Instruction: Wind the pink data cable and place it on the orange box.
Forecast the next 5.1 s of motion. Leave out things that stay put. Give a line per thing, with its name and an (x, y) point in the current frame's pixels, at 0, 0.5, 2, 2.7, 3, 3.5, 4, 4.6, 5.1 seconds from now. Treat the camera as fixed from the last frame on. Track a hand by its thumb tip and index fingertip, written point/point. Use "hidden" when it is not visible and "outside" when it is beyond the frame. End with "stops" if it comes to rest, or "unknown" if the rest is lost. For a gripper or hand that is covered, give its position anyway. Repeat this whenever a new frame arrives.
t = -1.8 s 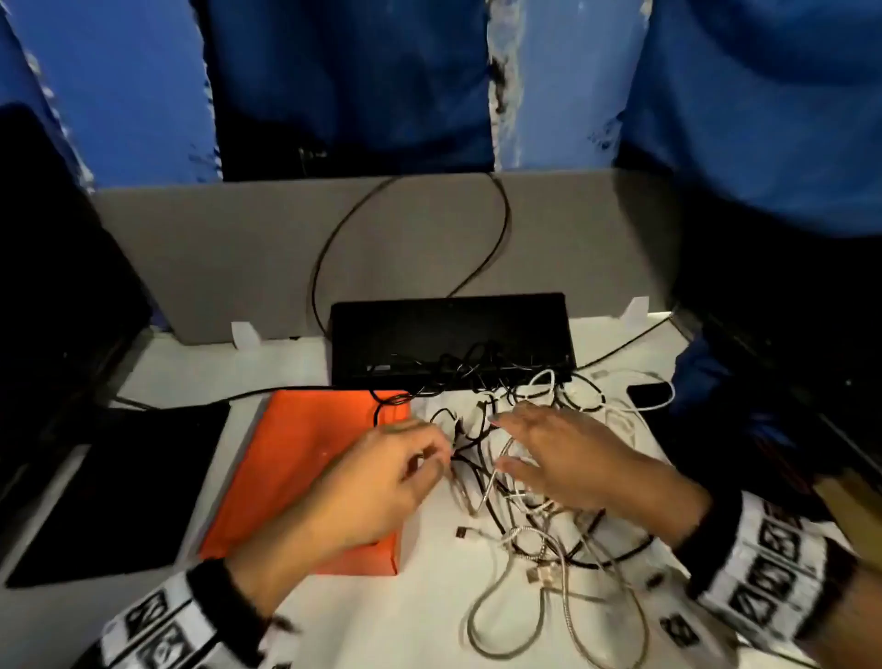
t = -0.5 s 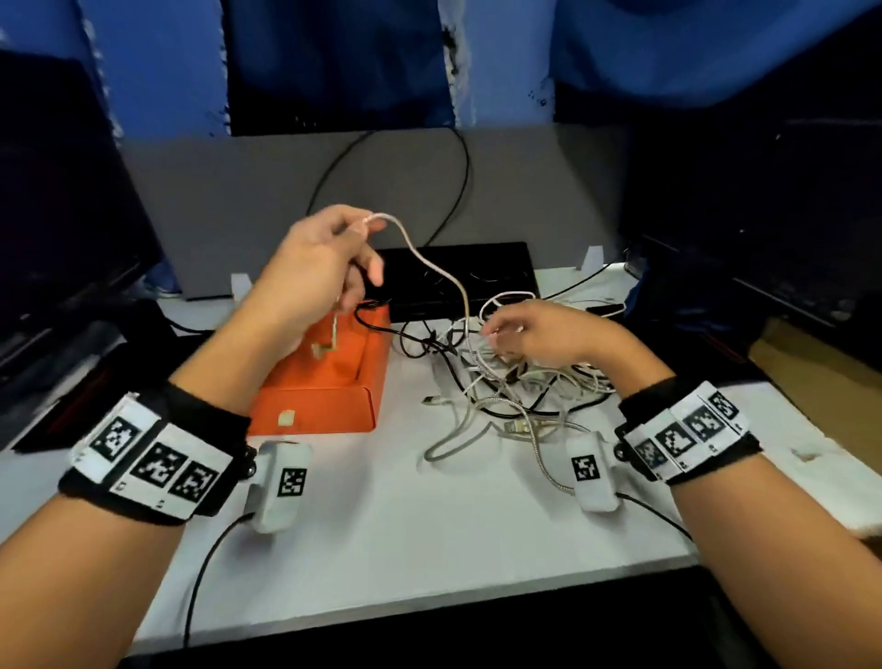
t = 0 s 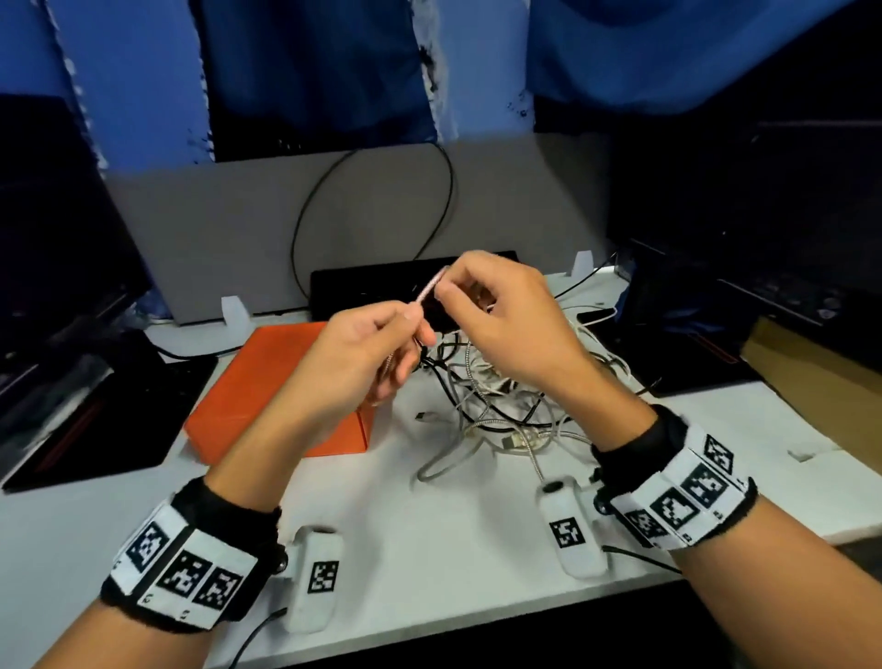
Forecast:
pink braided data cable: (434, 284) (418, 271) (383, 340) (366, 359) (386, 371) (403, 396) (347, 319) (376, 338) (394, 336)
left hand: (418, 306)/(431, 343) (344, 286)/(356, 327) (375, 318)/(415, 351) (346, 297)/(368, 282) (397, 334)/(397, 390) (402, 345)/(439, 384) (296, 259)/(331, 256) (366, 296)/(398, 338) (361, 289)/(399, 311)
right hand: (446, 286)/(447, 298) (466, 270)/(463, 289) (403, 307)/(406, 333) (386, 401)/(405, 407) (394, 352)/(431, 334) (394, 315)/(440, 362) (404, 313)/(406, 341) (396, 302)/(398, 326) (399, 285)/(400, 321)

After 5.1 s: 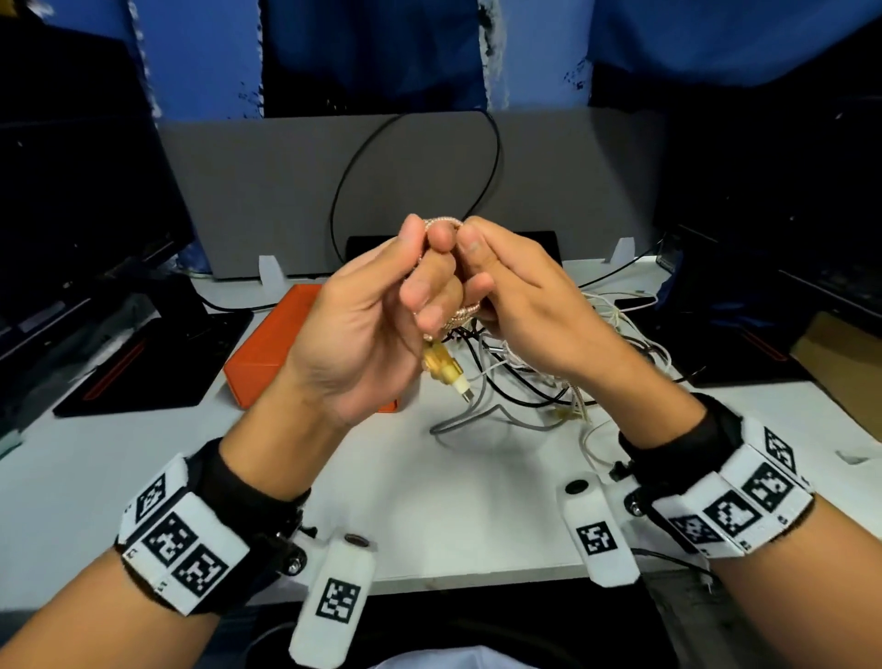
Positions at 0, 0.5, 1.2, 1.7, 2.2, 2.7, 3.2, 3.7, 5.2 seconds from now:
pink braided data cable: (448, 283) (401, 283) (445, 302) (385, 249) (400, 240) (441, 276) (461, 291) (458, 282) (434, 280)
left hand: (420, 229)/(461, 250) (410, 255)/(431, 265) (432, 253)/(454, 287) (393, 228)/(415, 198) (400, 228)/(428, 241) (428, 228)/(447, 264) (452, 273)/(439, 308) (433, 267)/(441, 291) (436, 262)/(391, 263)
right hand: (458, 231)/(450, 274) (427, 335)/(428, 347) (460, 243)/(428, 263) (429, 305)/(424, 325) (471, 274)/(432, 309) (468, 218)/(446, 273) (465, 226)/(482, 272) (469, 230)/(466, 296) (441, 250)/(468, 294)

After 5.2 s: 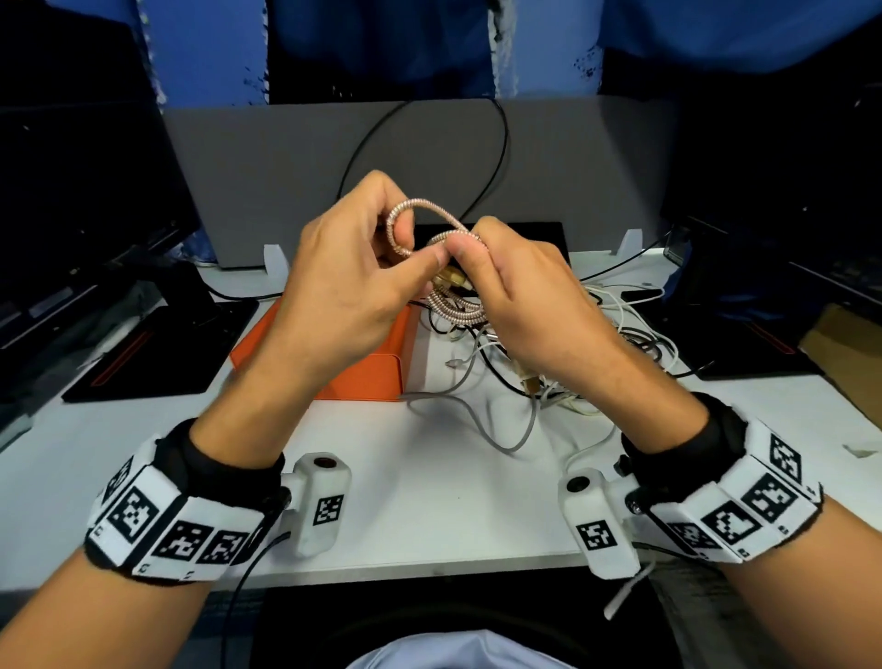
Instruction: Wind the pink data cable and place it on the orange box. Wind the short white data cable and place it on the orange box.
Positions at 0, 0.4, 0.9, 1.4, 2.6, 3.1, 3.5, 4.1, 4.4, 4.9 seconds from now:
pink braided data cable: (444, 266) (440, 277) (481, 260) (454, 254) (441, 242) (438, 225) (387, 241) (392, 248) (420, 234) (333, 276)
left hand: (446, 248)/(401, 249) (443, 292)/(463, 215) (453, 227)/(474, 266) (423, 235)/(426, 270) (415, 223)/(417, 247) (394, 196)/(424, 220) (380, 199)/(400, 189) (372, 174)/(409, 208) (401, 229)/(408, 225) (324, 269)/(318, 273)
right hand: (452, 236)/(478, 281) (451, 229)/(455, 286) (488, 203)/(503, 263) (490, 286)/(498, 295) (465, 279)/(437, 243) (485, 254)/(446, 255) (432, 272)/(394, 284) (424, 292)/(397, 302) (448, 262)/(423, 288) (483, 338)/(490, 349)

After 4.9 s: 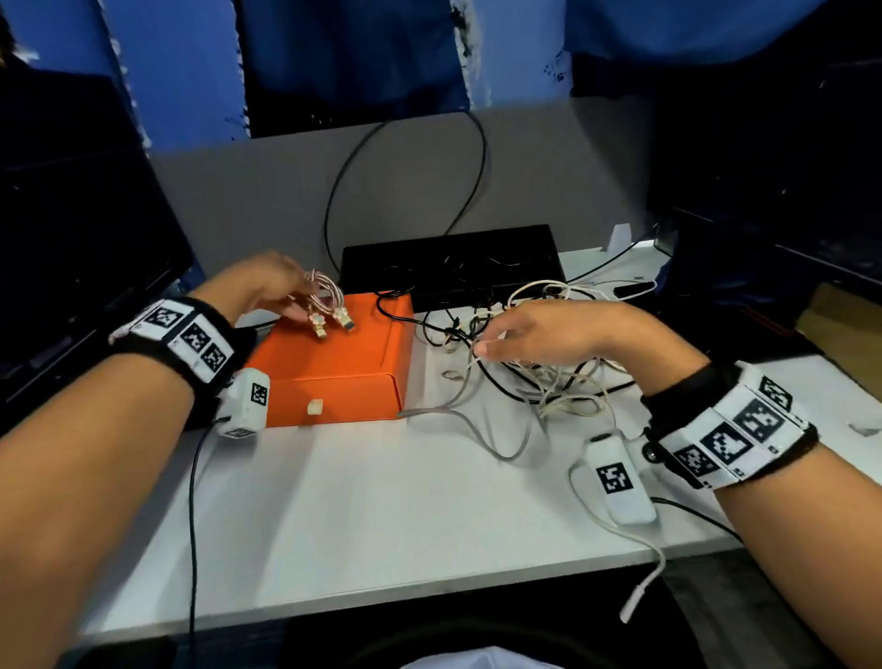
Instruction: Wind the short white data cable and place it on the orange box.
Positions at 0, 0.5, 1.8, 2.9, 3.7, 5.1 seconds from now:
pink braided data cable: (325, 299) (325, 315) hidden (257, 314) stops
orange box: (333, 361) (333, 361) (324, 358) (258, 366) stops
short white data cable: hidden hidden hidden (436, 298) (429, 197) (404, 270)
left hand: (315, 294)/(310, 298) (343, 309)/(332, 294) (382, 325)/(375, 317) (419, 268)/(436, 310) (291, 198)/(314, 208) (360, 229)/(386, 204)
right hand: (474, 350)/(483, 360) (472, 358)/(477, 362) (491, 369)/(485, 351) (465, 314)/(438, 325) (527, 234)/(549, 256) (442, 322)/(418, 314)

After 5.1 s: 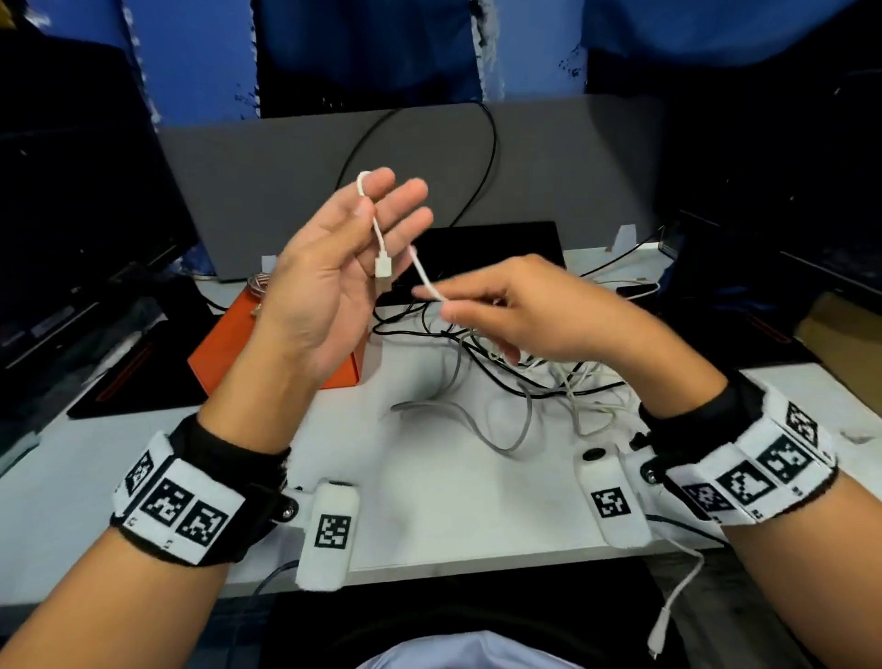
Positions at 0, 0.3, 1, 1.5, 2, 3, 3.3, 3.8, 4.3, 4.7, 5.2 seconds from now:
short white data cable: (411, 255) (443, 275) (431, 279) (408, 240) (440, 271) (392, 231) (435, 290) (433, 271) (424, 277) (404, 228) (400, 211)
left hand: (369, 211)/(396, 188) (436, 258)/(462, 263) (424, 276)/(450, 294) (407, 230)/(442, 219) (432, 263)/(458, 282) (384, 217)/(415, 203) (431, 286)/(445, 308) (422, 256)/(448, 284) (428, 276)/(456, 291) (403, 219)/(439, 214) (385, 213)/(421, 208)
right hand: (446, 309)/(421, 300) (458, 268)/(465, 272) (455, 233)/(446, 254) (442, 317)/(414, 304) (454, 241)/(458, 275) (436, 306)/(411, 300) (443, 279)/(451, 298) (452, 237)/(450, 278) (449, 245)/(459, 289) (436, 287)/(431, 316) (441, 247)/(434, 298)

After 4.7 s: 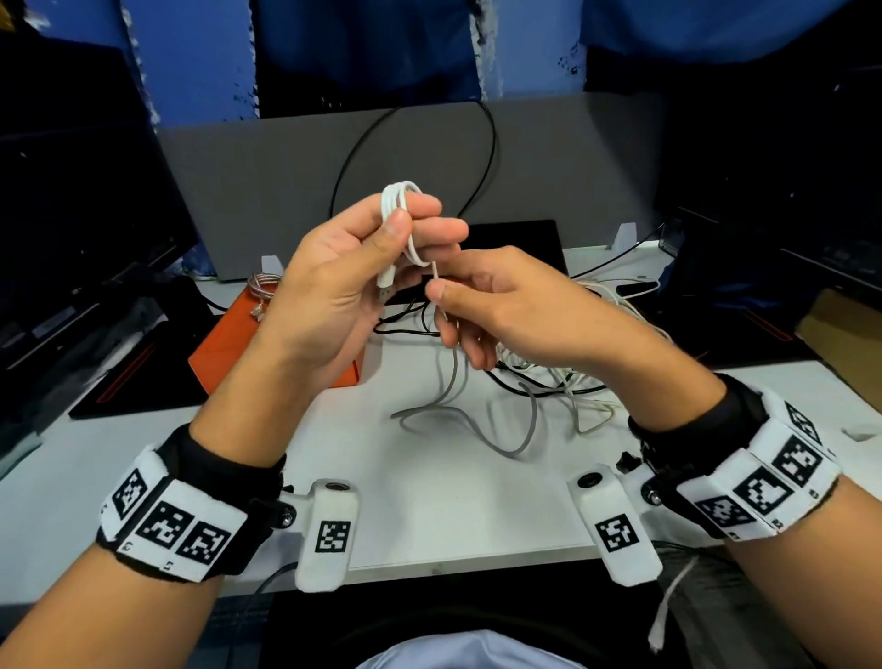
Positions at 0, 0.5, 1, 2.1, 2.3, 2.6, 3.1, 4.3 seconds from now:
short white data cable: (402, 228) (398, 211) (402, 218) (420, 242) (412, 256) (416, 255) (422, 246) (434, 255)
left hand: (401, 218)/(437, 213) (383, 213)/(418, 207) (379, 214)/(416, 205) (396, 253)/(405, 260) (375, 271)/(374, 282) (372, 226)/(383, 231) (411, 243)/(390, 239) (414, 230)/(437, 225)
right hand: (434, 287)/(430, 315) (439, 246)/(433, 297) (429, 265)/(409, 244) (448, 257)/(436, 250) (440, 268)/(432, 259) (436, 269)/(429, 267) (442, 260)/(435, 258) (473, 250)/(459, 249)

